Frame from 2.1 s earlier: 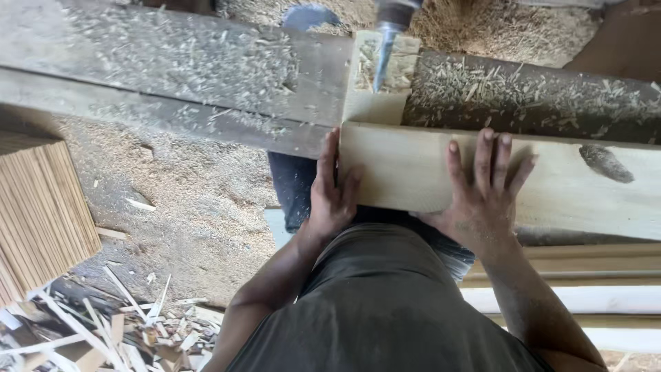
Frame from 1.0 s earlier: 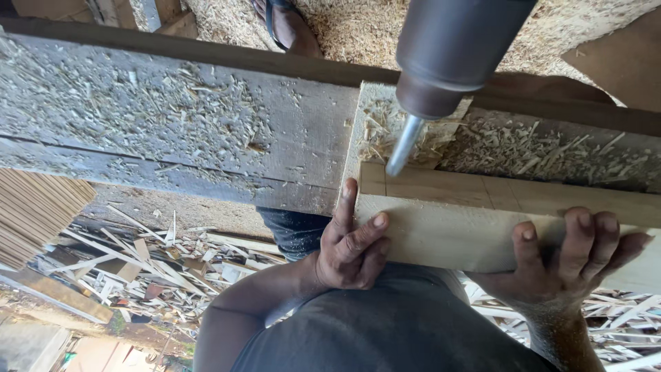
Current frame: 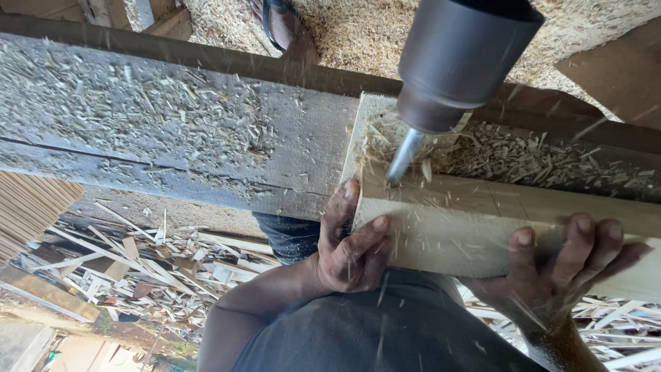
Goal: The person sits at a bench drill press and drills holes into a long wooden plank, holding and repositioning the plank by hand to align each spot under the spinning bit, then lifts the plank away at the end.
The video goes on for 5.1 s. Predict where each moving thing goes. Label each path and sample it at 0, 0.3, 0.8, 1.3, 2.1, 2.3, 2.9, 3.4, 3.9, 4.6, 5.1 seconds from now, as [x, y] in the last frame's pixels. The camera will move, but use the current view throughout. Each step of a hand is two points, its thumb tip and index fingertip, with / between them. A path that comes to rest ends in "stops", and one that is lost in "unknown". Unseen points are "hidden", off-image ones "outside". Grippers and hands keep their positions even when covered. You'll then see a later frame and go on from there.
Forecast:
long pale wooden plank with a dark knot: [511, 232] [506, 226] [572, 299] [582, 349] [586, 361] [584, 358] outside outside outside [610, 343] [606, 343]
left hand: [376, 233]/[384, 221] [368, 230]/[371, 207] [361, 262]/[361, 256] [394, 282]/[404, 278] [387, 276]/[392, 273] [385, 276]/[393, 273] [388, 281]/[396, 279] [393, 280]/[399, 276] [394, 279]/[401, 272] [435, 297]/[444, 288] [435, 302]/[450, 290]
right hand: [449, 252]/[523, 221] [451, 269]/[518, 224] [422, 276]/[476, 225] [400, 276]/[409, 251] [455, 150]/[469, 129] [462, 147]/[473, 126] [472, 149]/[484, 127] [475, 149]/[488, 129] [481, 144]/[493, 128] [480, 143]/[498, 116] [485, 136]/[505, 108]

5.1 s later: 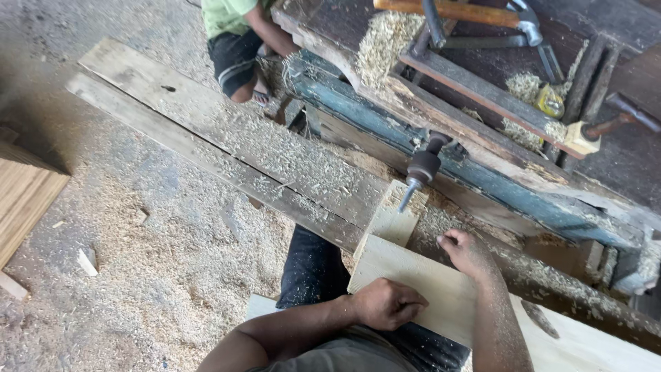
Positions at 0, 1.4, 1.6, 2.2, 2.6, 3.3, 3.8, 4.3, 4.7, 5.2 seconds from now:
left hand: [419, 311]/[429, 306] [407, 302]/[405, 301] [407, 300]/[405, 299] [411, 285]/[425, 282] outside [413, 305]/[419, 302] [416, 295]/[423, 293] stops

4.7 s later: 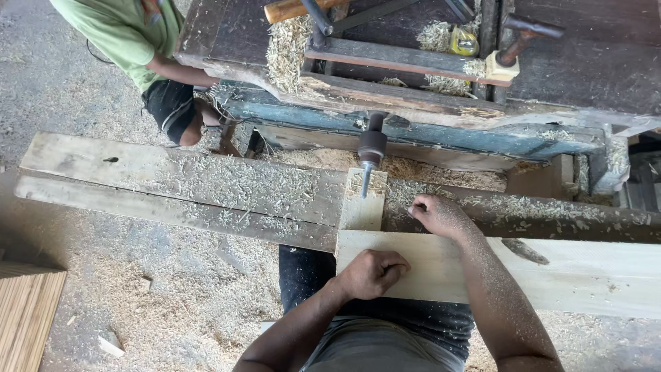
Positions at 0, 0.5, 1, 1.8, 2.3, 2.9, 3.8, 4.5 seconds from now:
long pale wooden plank with a dark knot: [518, 271] [518, 271] [518, 271] [518, 271] [513, 269] [536, 276] [512, 270] [512, 270]
left hand: [399, 272]/[407, 270] [402, 271]/[409, 268] [403, 272]/[410, 267] [403, 271]/[409, 268] [397, 273]/[404, 271] [406, 279]/[394, 287] [410, 271]/[401, 283] [411, 271]/[402, 284]

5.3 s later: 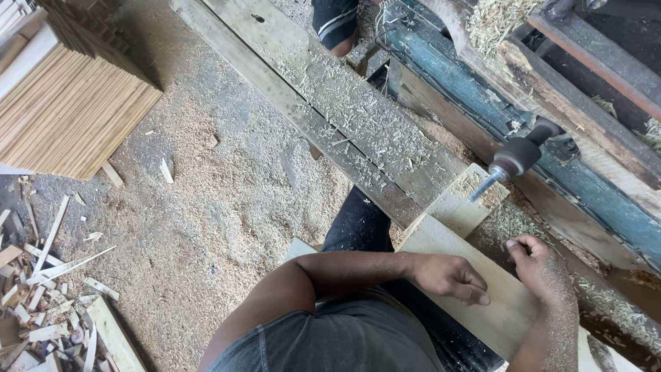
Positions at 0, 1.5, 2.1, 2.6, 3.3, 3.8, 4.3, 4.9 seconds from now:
long pale wooden plank with a dark knot: [496, 305] [496, 305] [496, 305] [496, 305] outside outside [577, 358] [577, 352]
left hand: [485, 303]/[461, 304] [486, 302]/[463, 303] [476, 308]/[455, 308] [464, 308]/[446, 304] [456, 304]/[457, 300] [338, 178]/[343, 186] [361, 193]/[362, 192] [361, 209]/[363, 212]
right hand: [507, 242]/[511, 242] [507, 239]/[511, 241] [503, 245]/[508, 247] [469, 238]/[467, 235] [393, 252]/[390, 242] [389, 262]/[403, 230] [398, 280]/[407, 250] [400, 282]/[413, 260]

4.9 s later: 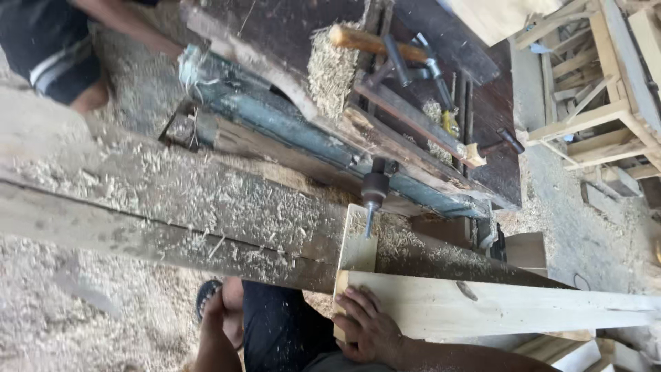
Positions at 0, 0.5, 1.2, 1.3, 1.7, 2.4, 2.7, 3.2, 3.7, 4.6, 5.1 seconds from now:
long pale wooden plank with a dark knot: [470, 308] [470, 308] [415, 292] [409, 292] [413, 293] [416, 293] [425, 299] [407, 294] [408, 294] [463, 299] [465, 296]
left hand: [243, 291]/[243, 291] [239, 284]/[240, 286] [230, 281]/[232, 287] [232, 279]/[234, 287] [244, 278]/[248, 287] [233, 293]/[232, 308] [241, 292]/[236, 309] [372, 369]/[375, 324] [350, 323]/[359, 303] [372, 327]/[374, 303] [372, 322]/[375, 299]
right hand: [336, 341]/[335, 313] [336, 342]/[334, 314] [339, 333]/[338, 311] [338, 331]/[340, 310] [339, 330]/[343, 308] [330, 327]/[331, 304] [323, 328]/[321, 302] [305, 322]/[294, 292] [347, 328]/[354, 302] [327, 338]/[326, 313] [331, 333]/[333, 305]

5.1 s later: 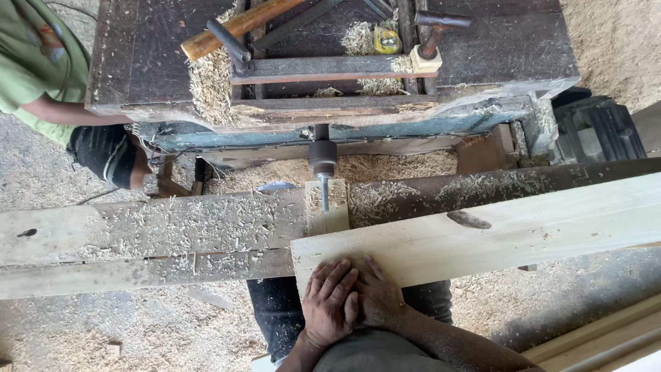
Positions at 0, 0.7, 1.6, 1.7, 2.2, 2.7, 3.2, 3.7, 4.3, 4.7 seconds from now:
long pale wooden plank with a dark knot: [477, 235] [502, 229] [488, 224] [489, 224] [486, 226] [485, 224] [481, 226] [472, 253] [417, 228] [406, 244]
left hand: [354, 293]/[353, 269] [352, 289]/[352, 268] [351, 285]/[351, 269] [351, 285]/[351, 268] [351, 285]/[350, 269] [351, 283]/[351, 267] [316, 260]/[303, 232] [325, 289]/[304, 259] [323, 254]/[302, 227] [323, 278]/[305, 250]
right hand: [345, 305]/[341, 278] [337, 315]/[336, 274] [339, 301]/[337, 271] [337, 301]/[337, 270] [340, 298]/[338, 270] [339, 298]/[339, 271] [391, 227]/[404, 200] [398, 242]/[412, 219] [395, 202]/[416, 193] [403, 217]/[422, 211]

